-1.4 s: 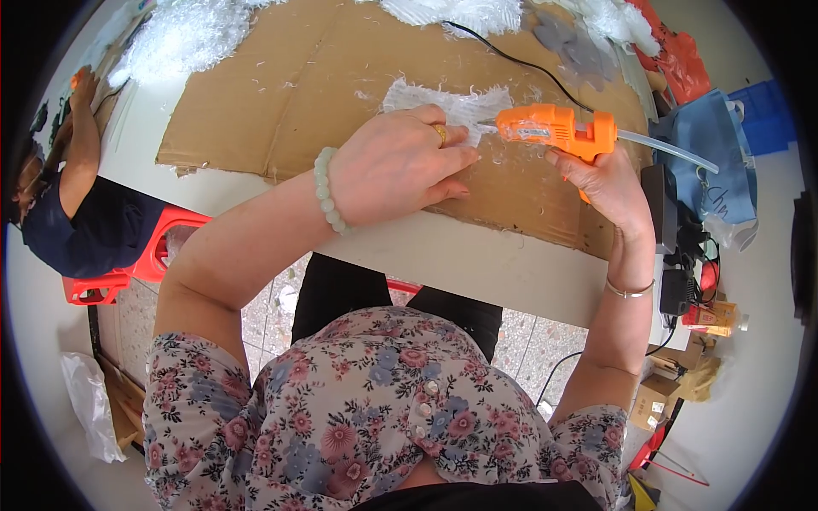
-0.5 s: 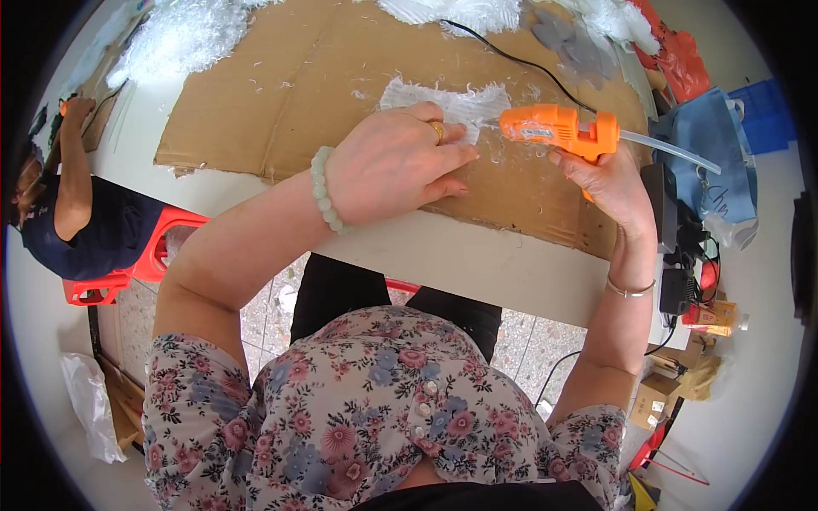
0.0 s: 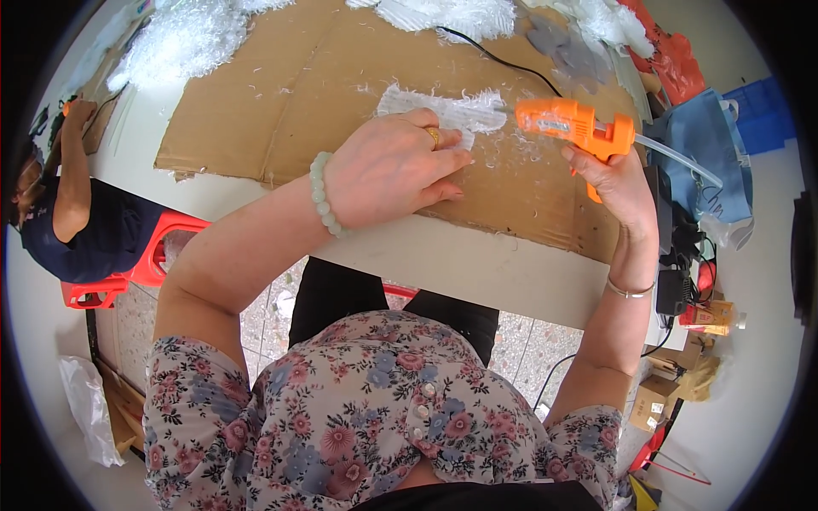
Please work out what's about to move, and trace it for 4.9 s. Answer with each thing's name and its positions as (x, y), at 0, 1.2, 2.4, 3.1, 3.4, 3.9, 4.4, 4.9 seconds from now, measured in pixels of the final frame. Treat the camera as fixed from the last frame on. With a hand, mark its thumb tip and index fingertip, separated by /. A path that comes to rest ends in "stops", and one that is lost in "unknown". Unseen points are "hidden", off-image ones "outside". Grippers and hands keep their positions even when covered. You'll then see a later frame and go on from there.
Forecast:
orange hot glue gun: (576, 126) (569, 141) (593, 123) (564, 129) (579, 120) (562, 125) (566, 126) (560, 122)
right hand: (567, 154)/(568, 138) (563, 167)/(564, 149) (576, 150)/(579, 138) (556, 154)/(560, 142) (572, 138)/(575, 133) (553, 155)/(558, 145) (556, 154)/(560, 140) (552, 147)/(556, 134)

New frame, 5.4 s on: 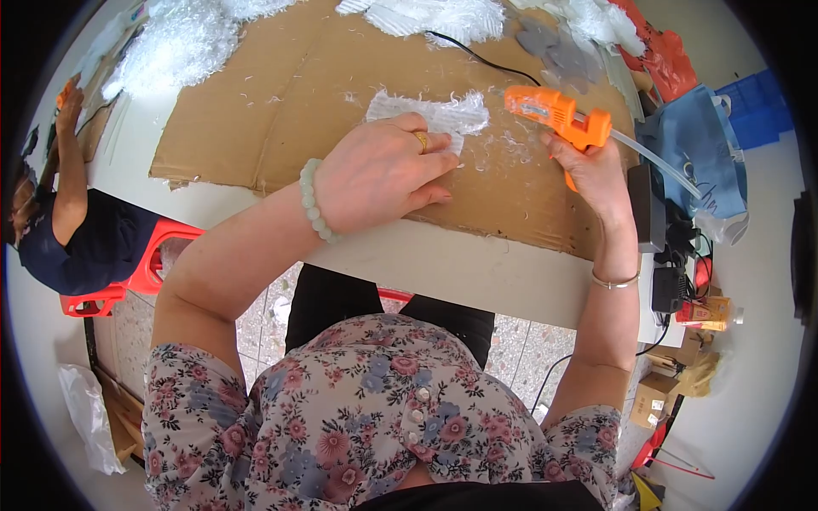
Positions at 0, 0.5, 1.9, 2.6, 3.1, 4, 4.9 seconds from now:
orange hot glue gun: (557, 115) (560, 112) (562, 122) (470, 104) (466, 99) (468, 115) (461, 104)
white fluffy fabric piece: (429, 115) (431, 115) (426, 120) (424, 131) (420, 131) stops
left hand: (439, 195)/(447, 161) (437, 195)/(447, 163) (448, 207)/(480, 161) (425, 223)/(459, 181) (425, 226)/(438, 187) (424, 225)/(431, 187) (423, 228)/(431, 188)
right hand: (548, 138)/(551, 125) (548, 141)/(550, 127) (548, 158)/(550, 136) (470, 138)/(474, 119) (461, 128)/(465, 116) (468, 147)/(472, 127) (460, 133)/(469, 117)

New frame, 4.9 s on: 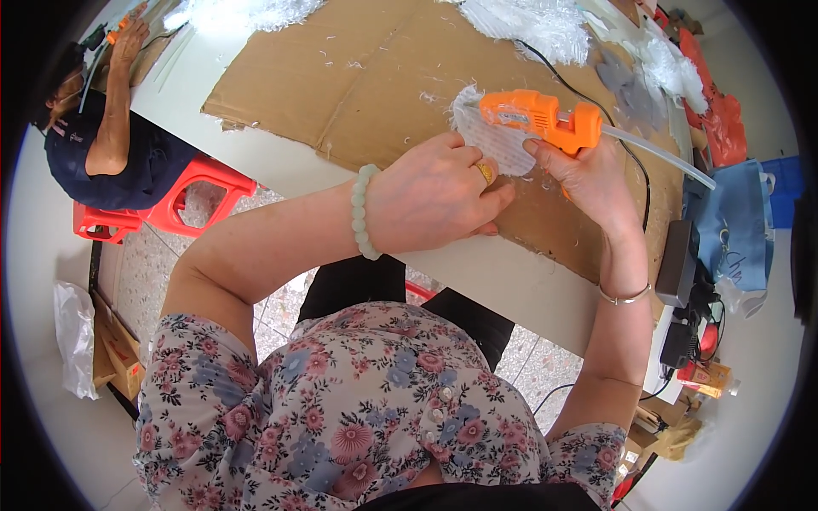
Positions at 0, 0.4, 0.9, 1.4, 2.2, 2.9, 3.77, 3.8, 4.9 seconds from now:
orange hot glue gun: (542, 119) (557, 89) (543, 78) (548, 68) (564, 73) (577, 94) (529, 103) (529, 106) (558, 131)
right hand: (535, 146)/(545, 133) (548, 119)/(556, 107) (548, 118)/(551, 98) (551, 101)/(555, 88) (563, 110)/(566, 90) (571, 124)/(573, 97) (540, 142)/(540, 114) (543, 143)/(544, 116) (558, 168)/(560, 144)

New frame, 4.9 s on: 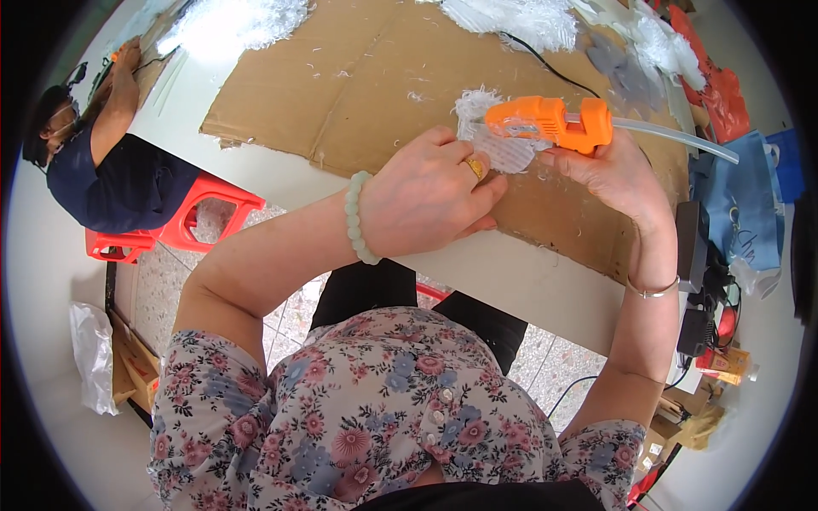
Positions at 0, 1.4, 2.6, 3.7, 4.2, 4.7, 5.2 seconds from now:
orange hot glue gun: (550, 123) (604, 156) (598, 162) (581, 170) (561, 161) (547, 152) (573, 145)
left hand: (478, 221)/(491, 184) (481, 220)/(484, 182) (479, 220)/(483, 184) (477, 215)/(469, 182) (478, 171)/(452, 165) (455, 118)/(441, 129) (460, 141)/(449, 131)
right hand: (553, 161)/(553, 136) (595, 190)/(598, 164) (593, 193)/(597, 171) (573, 207)/(584, 182) (556, 198)/(563, 173) (542, 188)/(553, 164) (562, 182)/(570, 158)

